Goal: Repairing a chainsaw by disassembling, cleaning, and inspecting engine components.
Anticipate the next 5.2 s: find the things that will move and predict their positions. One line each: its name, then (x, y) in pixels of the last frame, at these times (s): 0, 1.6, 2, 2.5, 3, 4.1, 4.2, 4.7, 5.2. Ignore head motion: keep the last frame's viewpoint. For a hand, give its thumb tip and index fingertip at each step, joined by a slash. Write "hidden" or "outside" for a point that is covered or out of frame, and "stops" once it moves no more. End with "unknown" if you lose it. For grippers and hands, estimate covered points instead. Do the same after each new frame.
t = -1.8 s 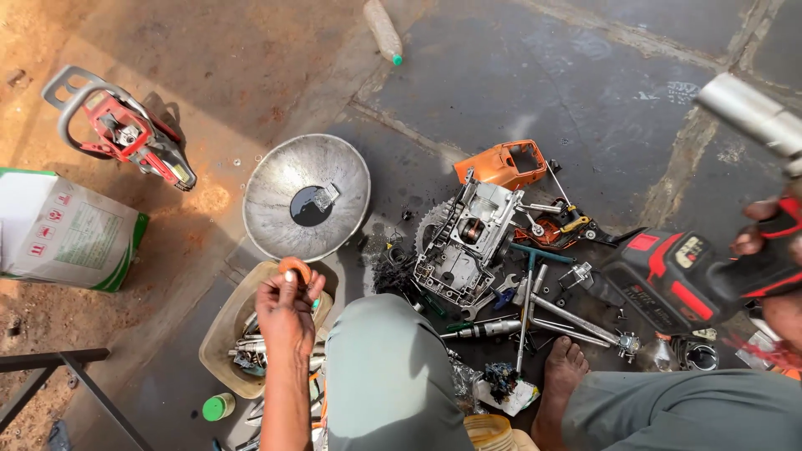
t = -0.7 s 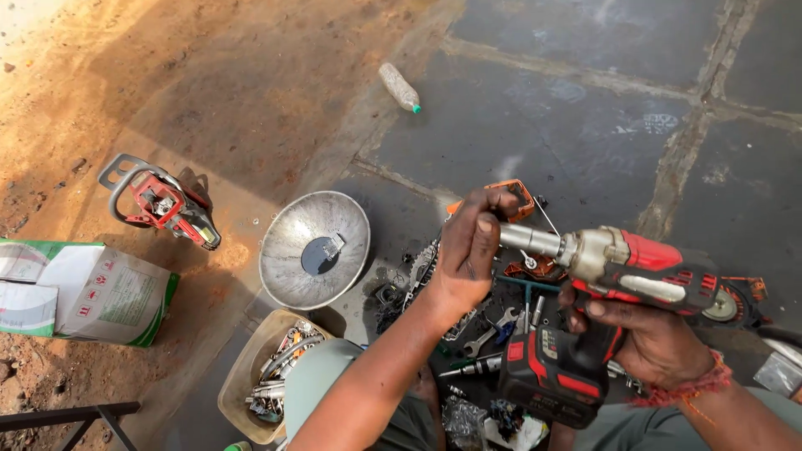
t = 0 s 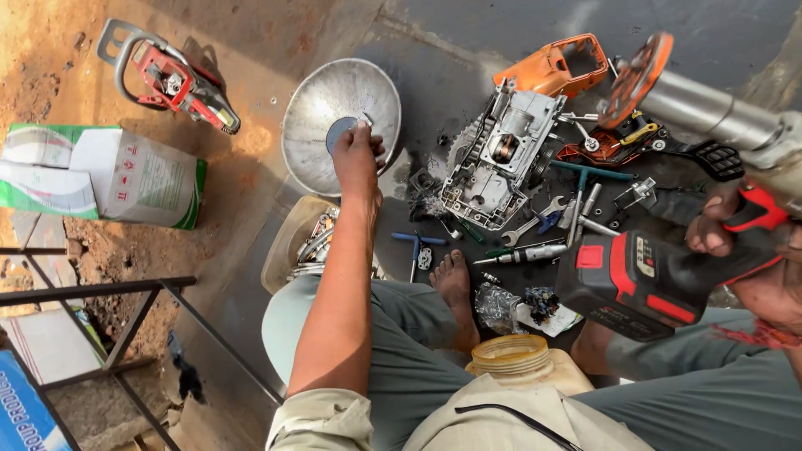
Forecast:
red and black cordless impact wrench: (746, 213) hidden outside outside (714, 204) (618, 219) (619, 221) (611, 217) (611, 217)
orange disc-shaped clutch tool: (637, 80) hidden outside outside (623, 98) (544, 152) (543, 154) (538, 155) (540, 149)
blue T-handle wrench: (417, 248) (368, 208) (295, 146) (442, 97) (482, 111) (465, 124) (454, 124) (455, 126) (461, 130)
silver chainsaw crankcase: (501, 157) (501, 157) (501, 157) (501, 157) (501, 157) (507, 141) stops
left hand: (364, 125)/(372, 132) (365, 203)/(376, 203) (271, 96)/(301, 117) (393, 70)/(413, 89) (464, 86)/(469, 110) (499, 129)/(473, 85) (498, 129)/(472, 89) (497, 129)/(473, 95) (502, 123)/(471, 91)

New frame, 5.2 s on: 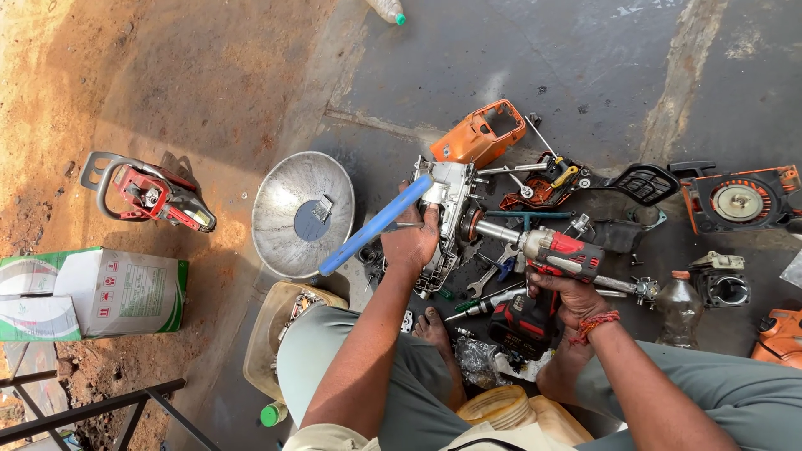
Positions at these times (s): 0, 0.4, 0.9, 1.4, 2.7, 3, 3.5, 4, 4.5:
red and black cordless impact wrench: (549, 274) (549, 271) (547, 272) (550, 270) outside outside (766, 433) (683, 444) hidden
orange disc-shaped clutch tool: (474, 224) (475, 224) (475, 226) (473, 224) (707, 21) outside outside hidden hidden
blue T-handle wrench: (386, 227) (397, 229) (407, 232) (413, 233) (432, 194) (465, 163) (458, 152) (441, 169) (431, 150)
silver chainsaw crankcase: (441, 222) (440, 221) (439, 224) (437, 223) (425, 230) stops
left hand: (433, 208)/(404, 186) (435, 207)/(401, 183) (440, 205)/(401, 187) (438, 205)/(399, 188) (428, 198)/(410, 161) (415, 202)/(417, 172) (418, 185)/(420, 175) (393, 229)/(399, 200) (411, 221)/(406, 223)
right hand: (534, 277)/(531, 265) (532, 274)/(530, 268) (533, 276)/(531, 268) (532, 272)/(531, 268) outside outside outside/(801, 425) outside/(665, 417) (720, 439)/(719, 408)

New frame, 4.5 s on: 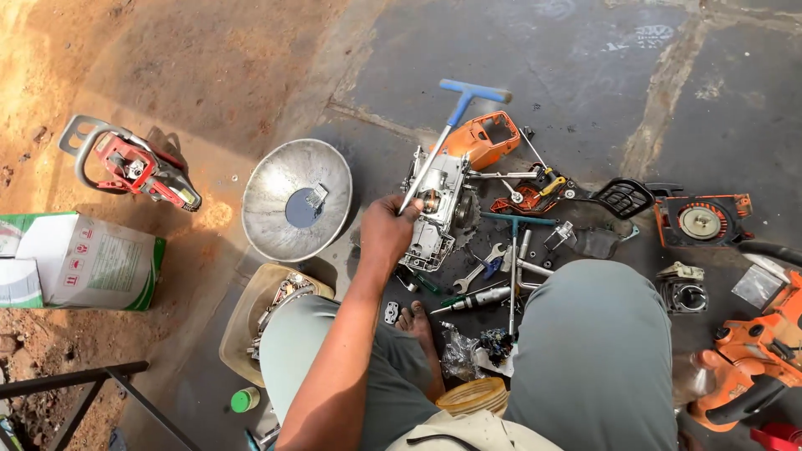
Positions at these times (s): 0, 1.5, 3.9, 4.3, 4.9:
blue T-handle wrench: (445, 135) (562, 246) hidden hidden hidden
small dirty multicoloured rag: (496, 343) (496, 343) (527, 316) (320, 266) (375, 160)
left hand: (419, 201)/(413, 204) (518, 277)/(513, 276) (537, 325)/(531, 304) (323, 186)/(399, 157) (413, 204)/(394, 176)
right hand: (676, 433)/(678, 405) (702, 382)/(703, 333) (673, 247)/(663, 201) (426, 205)/(400, 170) (429, 208)/(398, 177)

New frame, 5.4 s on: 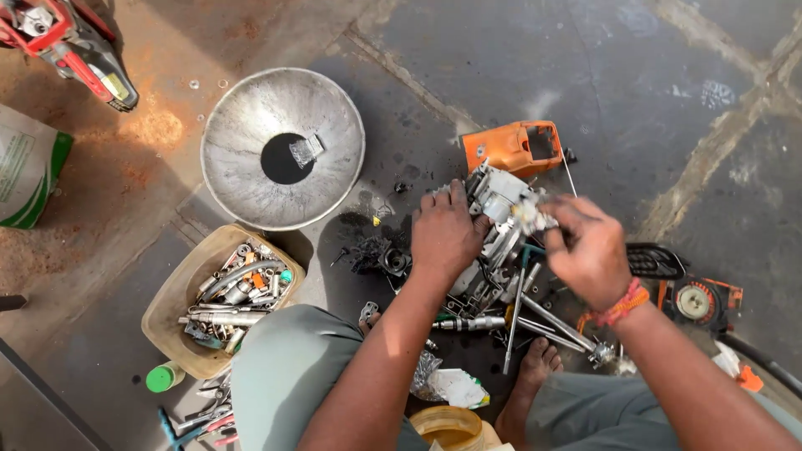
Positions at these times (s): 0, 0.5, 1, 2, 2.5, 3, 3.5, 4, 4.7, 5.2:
small dirty multicoloured rag: (531, 215) (485, 200) (474, 224) (483, 230) (511, 220) (497, 193) (506, 201) (507, 222) (505, 210) hidden
left hand: (486, 224)/(450, 185) (482, 225)/(456, 181) (459, 233)/(474, 184) (484, 259)/(471, 217) (487, 255)/(471, 215) (491, 257)/(467, 221) (490, 255)/(468, 220) (488, 259)/(472, 224) (491, 256)/(473, 226) (493, 258)/(477, 221)
right hand: (544, 240)/(531, 215) (482, 217)/(483, 194) (471, 239)/(477, 211) (509, 271)/(491, 239) (525, 227)/(520, 218) (488, 191)/(497, 188) (503, 206)/(508, 185) (521, 245)/(506, 238) (517, 227)/(504, 217) (511, 224)/(496, 203)

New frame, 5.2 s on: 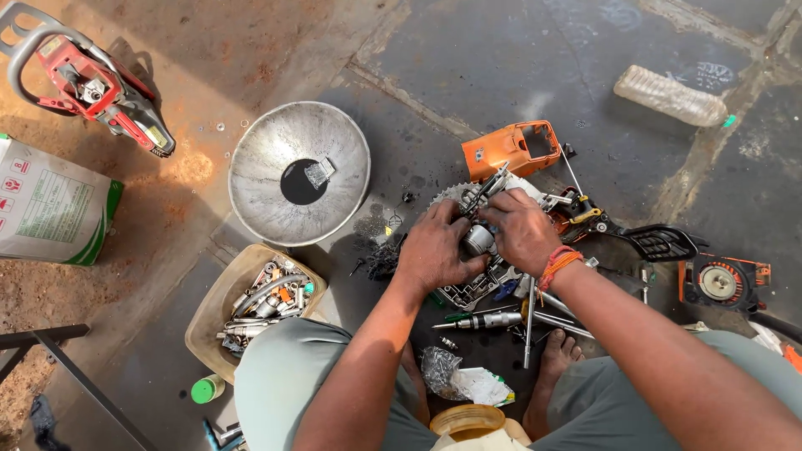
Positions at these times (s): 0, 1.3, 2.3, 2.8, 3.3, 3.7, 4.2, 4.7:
small dirty multicoloured rag: hidden (497, 236) (546, 186) (505, 239) (510, 213) (477, 234) (482, 232) (507, 245)
left hand: (482, 263)/(466, 228) (480, 263)/(463, 232) (497, 239)/(478, 226) (470, 187)/(468, 187) (481, 191)/(481, 195) (483, 184)/(482, 197) (485, 181)/(483, 198) (482, 181)/(474, 197)
right hand: (500, 230)/(483, 210) (506, 243)/(497, 232) (563, 195)/(550, 180) (499, 247)/(502, 225) (503, 224)/(498, 205) (476, 266)/(470, 243) (487, 255)/(488, 252) (516, 261)/(513, 255)

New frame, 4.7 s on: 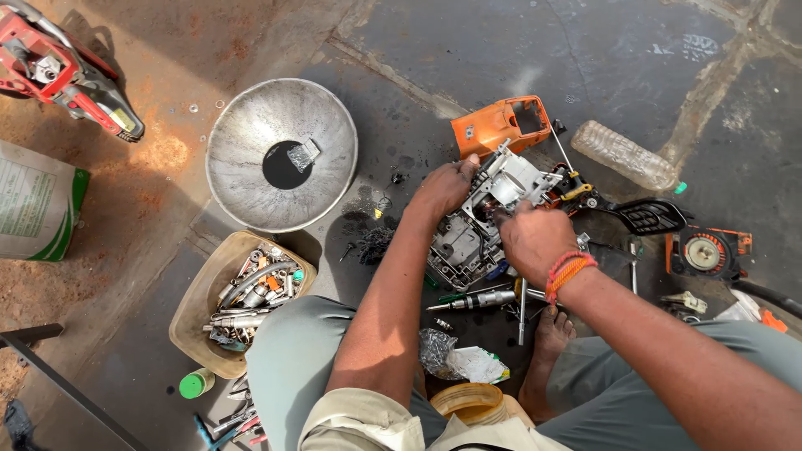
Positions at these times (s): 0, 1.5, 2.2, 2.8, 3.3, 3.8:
silver chainsaw crankcase: (486, 215) (539, 189) (545, 172) (543, 170) (520, 193) (508, 192)
small dirty multicoloured rag: (504, 215) hidden hidden hidden (589, 163) (464, 220)
teal T-handle wrench: (523, 294) (581, 237) (585, 214) stops
left hand: (474, 153)/(465, 171) (513, 176)/(494, 150) (514, 181)/(497, 149) (515, 183)/(500, 148) (525, 160)/(514, 147) (423, 164)/(472, 154)
right hand: (513, 231)/(509, 225) (564, 230)/(580, 230) (527, 225)/(523, 209) (516, 220)/(515, 212) (588, 168)/(596, 159) (492, 253)/(481, 228)

